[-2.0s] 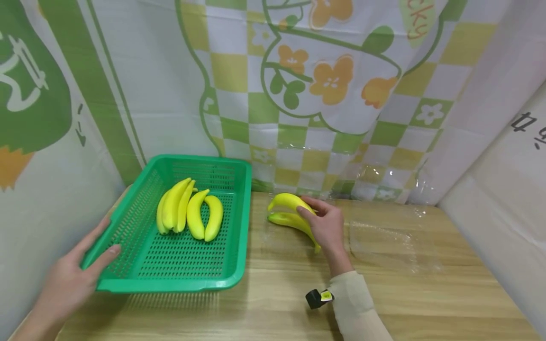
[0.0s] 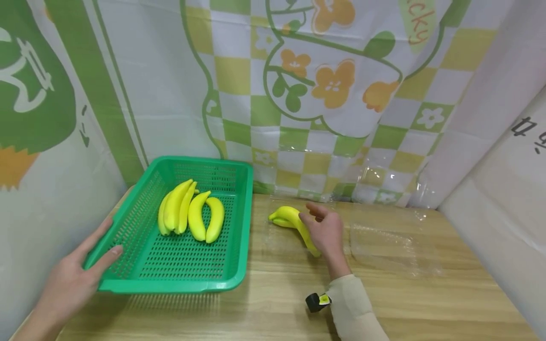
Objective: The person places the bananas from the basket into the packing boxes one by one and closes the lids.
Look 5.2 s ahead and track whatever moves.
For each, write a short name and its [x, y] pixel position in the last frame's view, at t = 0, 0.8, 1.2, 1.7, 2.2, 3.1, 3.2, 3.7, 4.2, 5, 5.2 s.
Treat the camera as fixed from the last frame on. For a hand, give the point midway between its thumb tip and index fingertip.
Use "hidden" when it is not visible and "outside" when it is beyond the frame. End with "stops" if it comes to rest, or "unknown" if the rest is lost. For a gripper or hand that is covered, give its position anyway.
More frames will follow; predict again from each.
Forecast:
right hand: [295, 207] [295, 197] [295, 197] [290, 194] [282, 188] [253, 165] [250, 164] [238, 157] [222, 153] [207, 150] [204, 151]

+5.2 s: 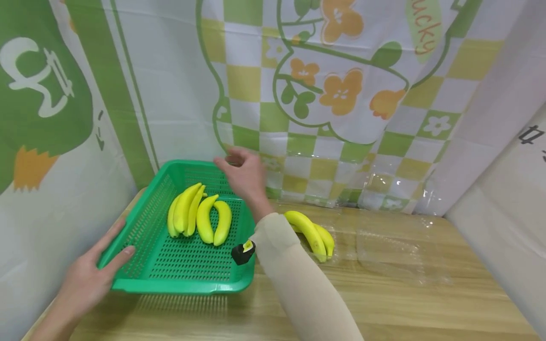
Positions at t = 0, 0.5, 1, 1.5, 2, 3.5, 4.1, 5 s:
yellow banana: [224, 223] [224, 223] [224, 223] [224, 223] [224, 223] [224, 225] [226, 220] [225, 187]
right hand: [214, 155] [209, 164] [204, 175] [210, 184] [213, 191] [218, 211] [220, 206] [218, 183]

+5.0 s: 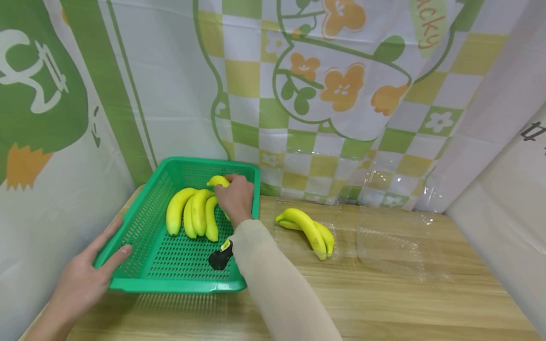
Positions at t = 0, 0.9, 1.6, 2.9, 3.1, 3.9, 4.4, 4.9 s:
yellow banana: [224, 185] [218, 174] [218, 175] [224, 167] [228, 167] [251, 165] [268, 173] [284, 180]
right hand: [217, 180] [208, 169] [207, 169] [212, 162] [216, 162] [240, 162] [258, 168] [274, 175]

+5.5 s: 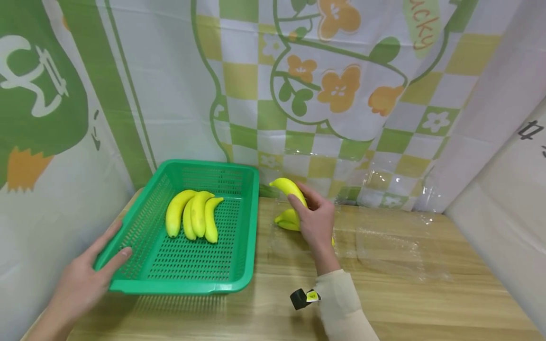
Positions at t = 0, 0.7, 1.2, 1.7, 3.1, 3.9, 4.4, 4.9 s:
yellow banana: [295, 191] [298, 193] [310, 190] [306, 193] [302, 207] [294, 216] [294, 221] [293, 223]
right hand: [286, 188] [290, 191] [301, 188] [298, 190] [293, 204] [287, 212] stops

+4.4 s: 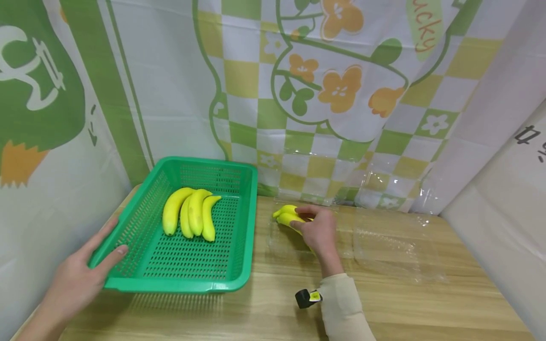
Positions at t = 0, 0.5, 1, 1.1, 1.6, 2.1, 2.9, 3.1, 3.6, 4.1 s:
yellow banana: [292, 221] [291, 223] [303, 248] stops
left hand: [116, 225] [116, 225] [116, 225] [116, 225] [116, 224] [118, 224] [225, 185] [246, 175] [269, 155] [276, 149]
right hand: [285, 215] [285, 216] [291, 206] [292, 204] [294, 201] [306, 193] [332, 185] [341, 181] [349, 169] [347, 166]

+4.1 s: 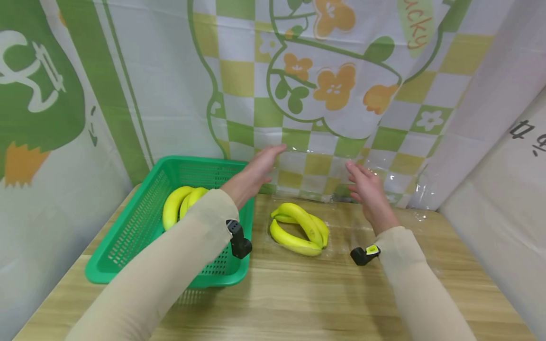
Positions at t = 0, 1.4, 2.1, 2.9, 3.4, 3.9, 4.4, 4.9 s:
left hand: [273, 147] [283, 197] [293, 216] [284, 234] [277, 234] stops
right hand: [343, 163] [342, 197] [343, 223] [328, 240] [329, 238] stops

